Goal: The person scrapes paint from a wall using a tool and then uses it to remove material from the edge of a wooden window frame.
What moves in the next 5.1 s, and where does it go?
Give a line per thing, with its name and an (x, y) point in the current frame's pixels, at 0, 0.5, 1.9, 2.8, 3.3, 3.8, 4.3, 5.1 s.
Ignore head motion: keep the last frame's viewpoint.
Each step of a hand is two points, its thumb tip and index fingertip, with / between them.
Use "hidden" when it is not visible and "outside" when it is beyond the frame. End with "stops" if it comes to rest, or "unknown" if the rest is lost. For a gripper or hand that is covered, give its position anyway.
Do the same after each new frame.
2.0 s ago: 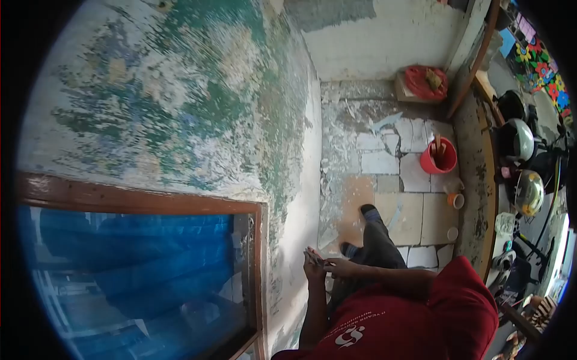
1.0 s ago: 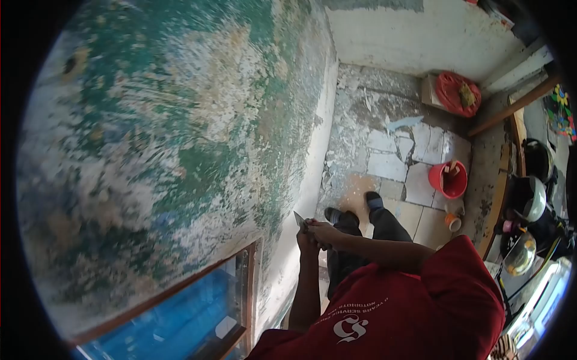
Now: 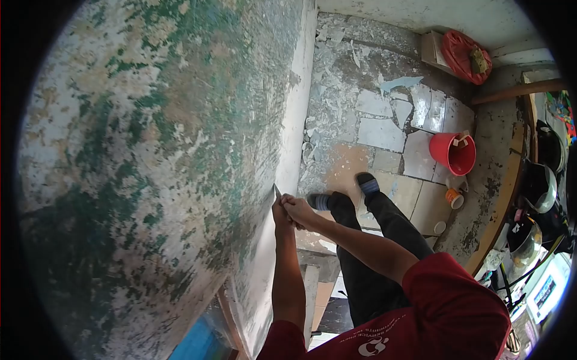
right hand: (287, 204)/(282, 208) (291, 209)/(287, 211) (289, 209)/(287, 212) (290, 205)/(289, 210) (297, 208)/(293, 211) stops

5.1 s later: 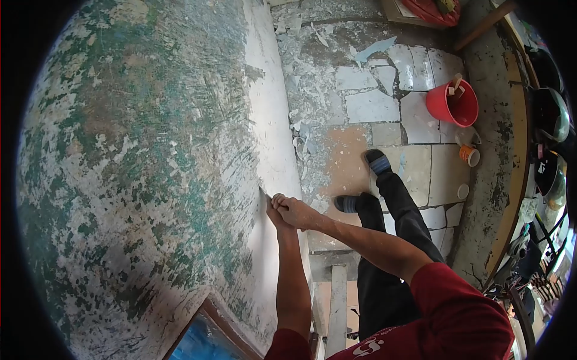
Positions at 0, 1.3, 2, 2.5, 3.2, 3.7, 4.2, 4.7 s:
metal paint scraper: (267, 196) (263, 187) (261, 182) (263, 177) (263, 173) (261, 179) (264, 170) (266, 180)
left hand: (267, 195)/(273, 202) (265, 186)/(267, 193) (263, 183)/(267, 190) (263, 180)/(267, 185) (263, 174)/(267, 181) (266, 178)/(268, 183) (267, 172)/(268, 179) (269, 180)/(272, 186)
right hand: (282, 207)/(278, 208) (277, 196)/(272, 196) (279, 193)/(274, 195) (275, 188)/(274, 194) (274, 183)/(272, 187) (278, 187)/(276, 192) (276, 180)/(272, 184) (280, 186)/(278, 191)

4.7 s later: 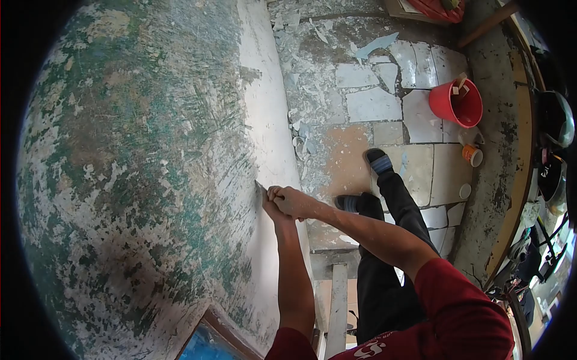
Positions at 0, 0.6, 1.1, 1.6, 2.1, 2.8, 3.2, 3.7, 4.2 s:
left hand: (266, 187)/(269, 194) (263, 179)/(268, 187) (261, 194)/(266, 201) (261, 192)/(265, 199) (264, 194)/(268, 202) (265, 198)/(268, 204) (263, 201)/(266, 208) (270, 196)/(273, 204) (266, 199)/(266, 207)
right hand: (277, 198)/(276, 202) (276, 192)/(273, 196) (276, 203)/(273, 205) (271, 203)/(268, 206) (276, 207)/(274, 208) (274, 206)/(271, 208) (278, 213)/(273, 215) (277, 205)/(273, 208) (277, 209)/(275, 208)

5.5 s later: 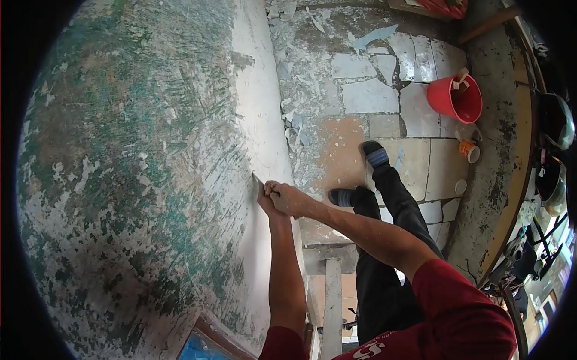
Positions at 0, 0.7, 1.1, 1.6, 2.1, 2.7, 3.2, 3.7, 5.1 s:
metal paint scraper: (259, 183) (257, 179) (255, 182) (254, 174) (255, 178) (256, 170) (253, 174) (257, 160) (290, 357)
left hand: (259, 181)/(265, 189) (260, 182)/(261, 188) (259, 173)/(262, 180) (255, 175)/(259, 182) (259, 179)/(262, 186) (258, 172)/(261, 178) (255, 175)/(260, 183) (261, 165)/(265, 172) (249, 345)/(250, 337)
right hand: (278, 195)/(274, 197) (275, 191)/(270, 194) (272, 193)/(267, 194) (265, 186)/(264, 188) (274, 189)/(269, 192) (271, 183)/(268, 185) (273, 187)/(270, 190) (271, 176)/(269, 177) outside

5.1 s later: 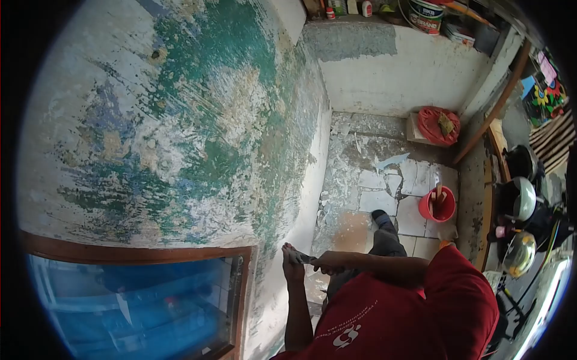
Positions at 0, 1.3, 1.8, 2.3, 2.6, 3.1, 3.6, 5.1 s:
metal paint scraper: (300, 257) (293, 205) (299, 193) (301, 193) (301, 196) (300, 199) (302, 195) (303, 192)
left hand: (283, 251)/(287, 246) (296, 208)/(295, 210) (301, 198)/(301, 199) (302, 196)/(302, 198) (301, 200)/(302, 201) (302, 203)/(302, 204) (303, 199)/(304, 201) (304, 197)/(304, 198)
right hand: (312, 261)/(316, 271) (295, 206)/(294, 211) (305, 194)/(306, 202) (305, 197)/(306, 203) (304, 199)/(303, 203) (305, 202)/(307, 208) (307, 200)/(307, 204) (308, 194)/(309, 199)

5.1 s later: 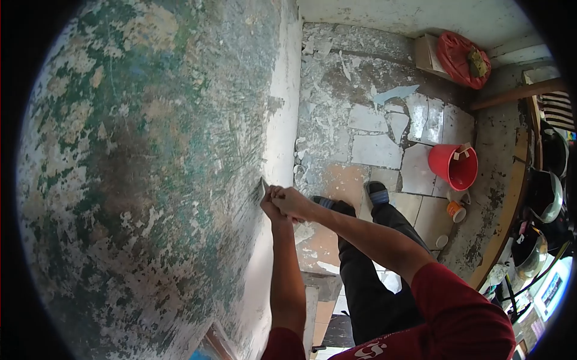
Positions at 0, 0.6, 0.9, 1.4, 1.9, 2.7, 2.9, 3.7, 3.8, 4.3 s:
metal paint scraper: (266, 187) (264, 180) (265, 179) (261, 169) (263, 173) (263, 171) (268, 168) (267, 179) stops
left hand: (269, 188)/(270, 193) (267, 182)/(269, 187) (266, 180)/(268, 186) (264, 172)/(266, 176) (260, 180)/(264, 183) (267, 173)/(271, 176) (270, 169)/(273, 176) (268, 182)/(269, 190) stops
right hand: (275, 199)/(278, 207) (275, 193)/(282, 204) (272, 194)/(278, 203) (272, 184)/(274, 194) (268, 188)/(270, 196) (276, 185)/(281, 193) (275, 179)/(280, 187) (273, 191)/(275, 199) (277, 192)/(279, 199) (271, 191)/(272, 197)

